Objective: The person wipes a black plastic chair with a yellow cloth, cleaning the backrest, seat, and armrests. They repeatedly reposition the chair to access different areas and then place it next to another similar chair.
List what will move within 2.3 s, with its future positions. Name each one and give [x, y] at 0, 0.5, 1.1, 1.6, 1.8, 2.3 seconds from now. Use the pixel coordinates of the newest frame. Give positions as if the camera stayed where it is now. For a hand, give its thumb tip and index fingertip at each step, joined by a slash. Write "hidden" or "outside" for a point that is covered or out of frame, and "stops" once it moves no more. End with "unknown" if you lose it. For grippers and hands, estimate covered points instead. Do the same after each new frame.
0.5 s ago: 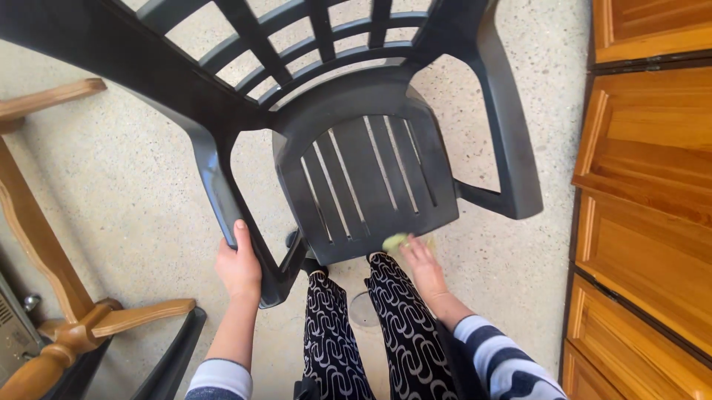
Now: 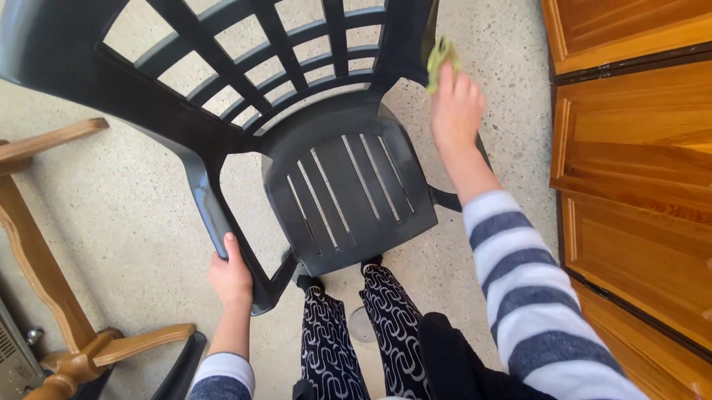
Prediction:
black plastic chair: [339, 150] [324, 147] [86, 303] outside outside outside
yellow cloth: [441, 61] [505, 167] [263, 190] outside outside outside
left hand: [227, 236]/[236, 255] [241, 224]/[250, 245] outside outside outside outside
right hand: [440, 94]/[449, 64] [504, 131]/[507, 150] [227, 156]/[243, 171] outside outside outside

